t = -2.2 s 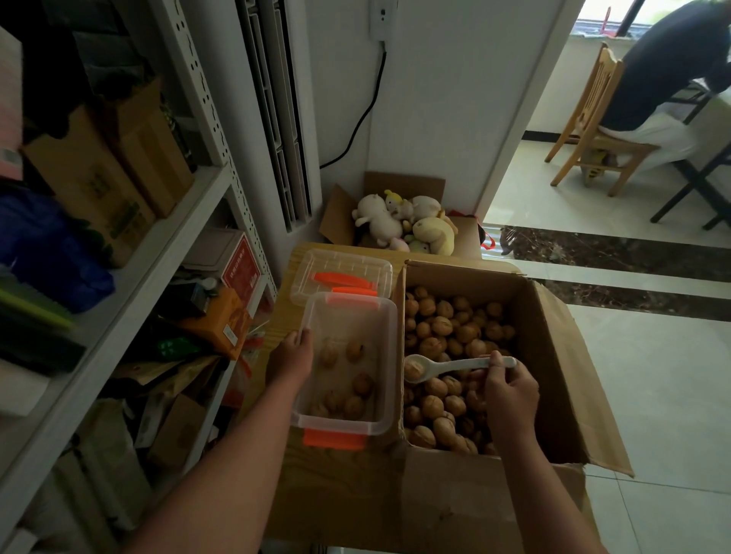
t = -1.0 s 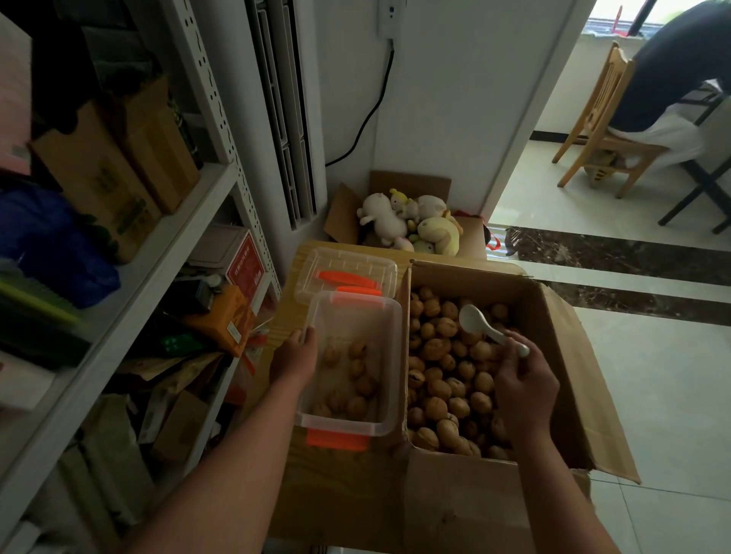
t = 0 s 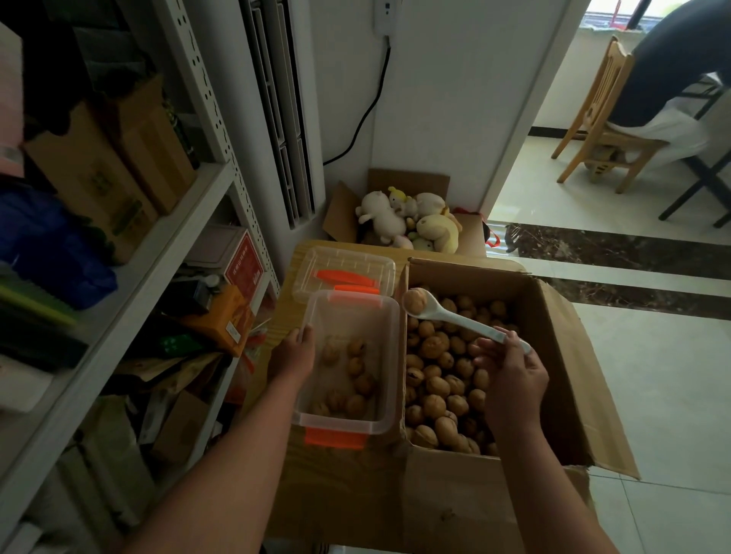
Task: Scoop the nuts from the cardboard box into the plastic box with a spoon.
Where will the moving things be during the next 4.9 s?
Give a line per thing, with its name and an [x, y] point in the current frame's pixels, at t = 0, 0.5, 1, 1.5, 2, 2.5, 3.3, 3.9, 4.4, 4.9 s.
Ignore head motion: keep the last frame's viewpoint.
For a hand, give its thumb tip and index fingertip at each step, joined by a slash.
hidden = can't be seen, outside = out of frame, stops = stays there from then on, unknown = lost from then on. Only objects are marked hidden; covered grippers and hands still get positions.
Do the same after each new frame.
white plastic spoon: [455, 319] [402, 328] [463, 353] [445, 356] [430, 322] [383, 344] [447, 333] [448, 344] [453, 324] [386, 333]
walnut: hidden hidden [423, 346] [416, 345] [391, 313] hidden hidden hidden hidden hidden
walnut: hidden hidden hidden hidden hidden hidden hidden [428, 331] [418, 309] hidden
right hand: [511, 335]/[495, 328] [433, 338]/[425, 328] [485, 352]/[478, 353] [477, 359]/[466, 358] [479, 328]/[464, 323] [421, 348]/[407, 344] [451, 340]/[449, 331] [466, 347]/[456, 347] [501, 336]/[482, 329] [417, 345]/[406, 334]

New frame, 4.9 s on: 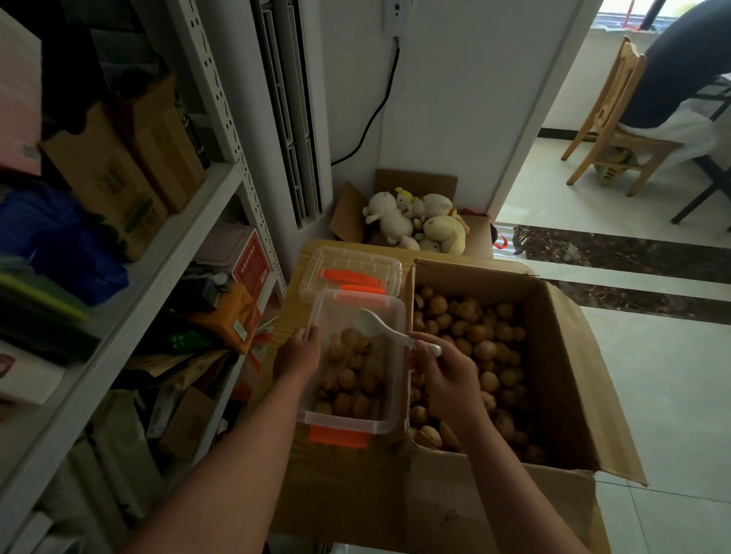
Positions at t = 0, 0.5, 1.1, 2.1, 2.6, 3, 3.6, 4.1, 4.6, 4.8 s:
white plastic spoon: [392, 334] [478, 330] [467, 355] [401, 322] [463, 323] [454, 356] [444, 365] [470, 334] [433, 323] [450, 326]
walnut: hidden [445, 344] [445, 349] [365, 328] [368, 351] [368, 351] [368, 351] [368, 351] hidden hidden
walnut: hidden hidden hidden hidden hidden [418, 364] [420, 367] [429, 319] hidden hidden
right hand: [422, 346]/[411, 335] [498, 336]/[491, 331] [482, 355]/[475, 357] [420, 342]/[415, 329] [481, 337]/[477, 331] [468, 356]/[462, 357] [468, 356]/[458, 368] [527, 339]/[506, 339] [463, 330]/[451, 327] [471, 334]/[463, 332]

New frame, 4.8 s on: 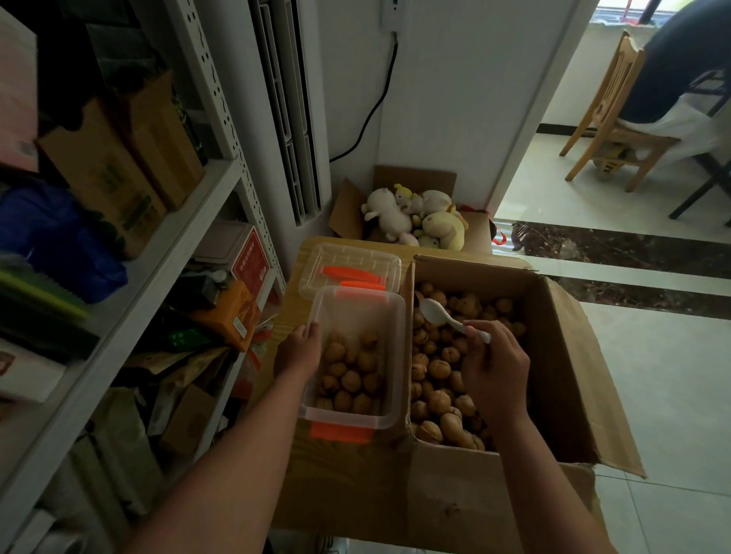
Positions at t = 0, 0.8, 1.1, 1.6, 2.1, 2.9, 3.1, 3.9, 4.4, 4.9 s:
white plastic spoon: [450, 321] [472, 372] [482, 343] [416, 349] [454, 364] [451, 323] [423, 322] [442, 362] [473, 316] [412, 305]
walnut: [440, 370] [433, 375] [434, 340] hidden hidden hidden hidden hidden hidden hidden
walnut: hidden hidden hidden hidden [418, 372] [405, 318] hidden hidden hidden hidden
walnut: hidden hidden hidden hidden hidden hidden hidden [417, 360] [428, 301] hidden
right hand: [471, 329]/[463, 327] [516, 355]/[505, 360] [544, 334]/[524, 339] [458, 333]/[446, 340] [483, 354]/[477, 356] [503, 322]/[487, 321] [456, 331]/[444, 325] [467, 359]/[458, 362] [528, 320]/[510, 317] [430, 322]/[425, 309]

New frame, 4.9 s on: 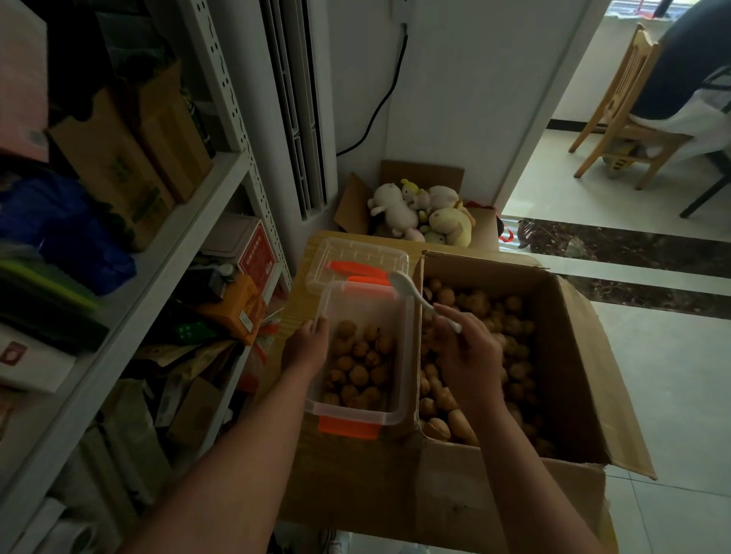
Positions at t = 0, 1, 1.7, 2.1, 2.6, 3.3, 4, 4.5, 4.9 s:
white plastic spoon: [423, 302] [488, 395] [485, 379] [435, 336] [492, 338] [471, 353] [463, 311] [487, 355] [498, 373]
walnut: hidden [463, 417] [440, 387] [389, 346] hidden hidden hidden hidden hidden
walnut: hidden hidden hidden hidden [434, 367] [431, 347] hidden hidden hidden
right hand: [441, 319]/[436, 306] [511, 359]/[508, 371] [537, 354]/[526, 361] [483, 324]/[469, 329] [525, 326]/[514, 326] [519, 350]/[506, 350] [497, 317]/[485, 314] [499, 351]/[497, 353] [533, 359]/[526, 367]

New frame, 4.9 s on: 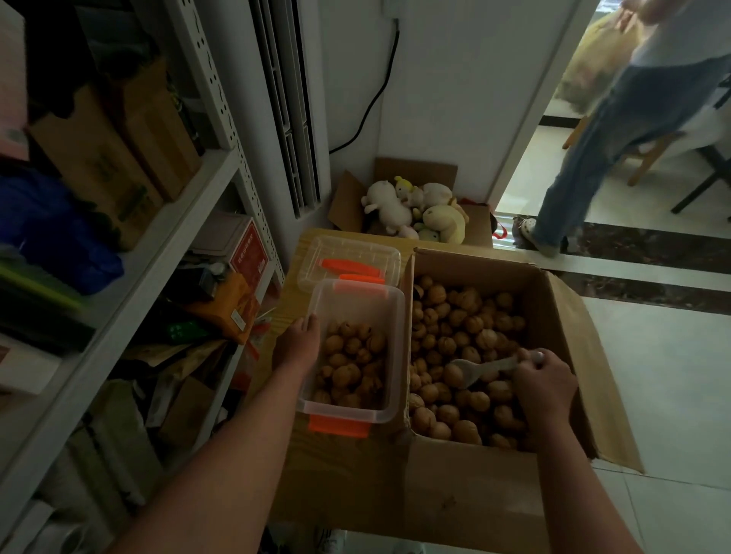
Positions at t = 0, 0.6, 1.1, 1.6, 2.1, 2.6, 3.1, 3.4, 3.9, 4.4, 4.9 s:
white plastic spoon: [488, 369] [475, 367] [436, 311] [490, 335] [485, 355] [489, 359] [456, 363] [476, 366] [492, 364] [433, 294] [511, 339]
walnut: [453, 375] [433, 365] [385, 314] hidden hidden hidden hidden hidden hidden hidden hidden
walnut: hidden hidden hidden hidden hidden hidden hidden [453, 376] [450, 356] hidden hidden
right hand: [522, 355]/[515, 363] [529, 356]/[518, 364] [484, 309]/[468, 309] [505, 341]/[501, 335] [495, 350]/[495, 355] [515, 354]/[512, 351] [466, 358]/[467, 347] [487, 353]/[487, 365] [547, 359]/[536, 363] [463, 301]/[454, 295] [521, 348]/[519, 340]

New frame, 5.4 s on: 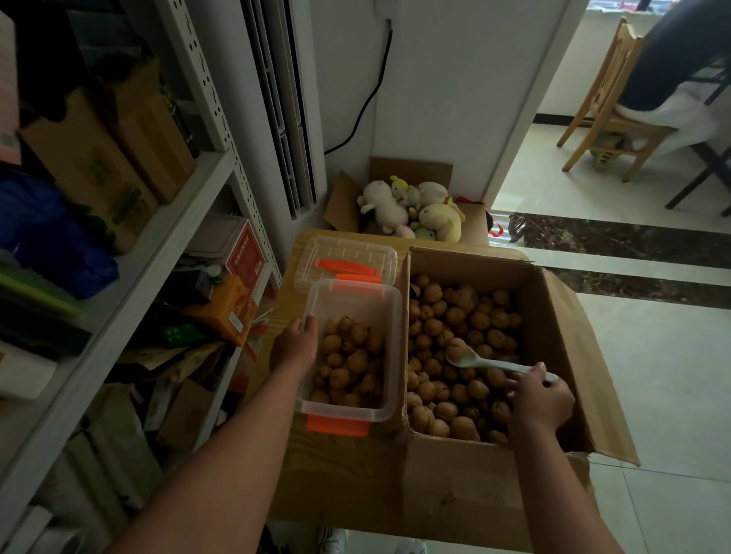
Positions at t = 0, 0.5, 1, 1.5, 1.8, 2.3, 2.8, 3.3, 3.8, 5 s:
white plastic spoon: [493, 363] [474, 310] [454, 296] [457, 342] [461, 350] [418, 298] [454, 333] [427, 355] [447, 359] [470, 313]
walnut: [457, 351] [424, 292] hidden hidden hidden hidden hidden hidden hidden hidden
walnut: hidden hidden hidden [431, 334] [428, 340] [373, 292] hidden hidden hidden hidden
right hand: [541, 364]/[530, 368] [533, 314]/[518, 316] [461, 308]/[461, 303] [489, 332]/[480, 339] [500, 348]/[490, 350] [460, 306]/[450, 301] [476, 325]/[469, 329] [437, 361]/[430, 357] [485, 355]/[473, 360] [507, 309]/[495, 311]

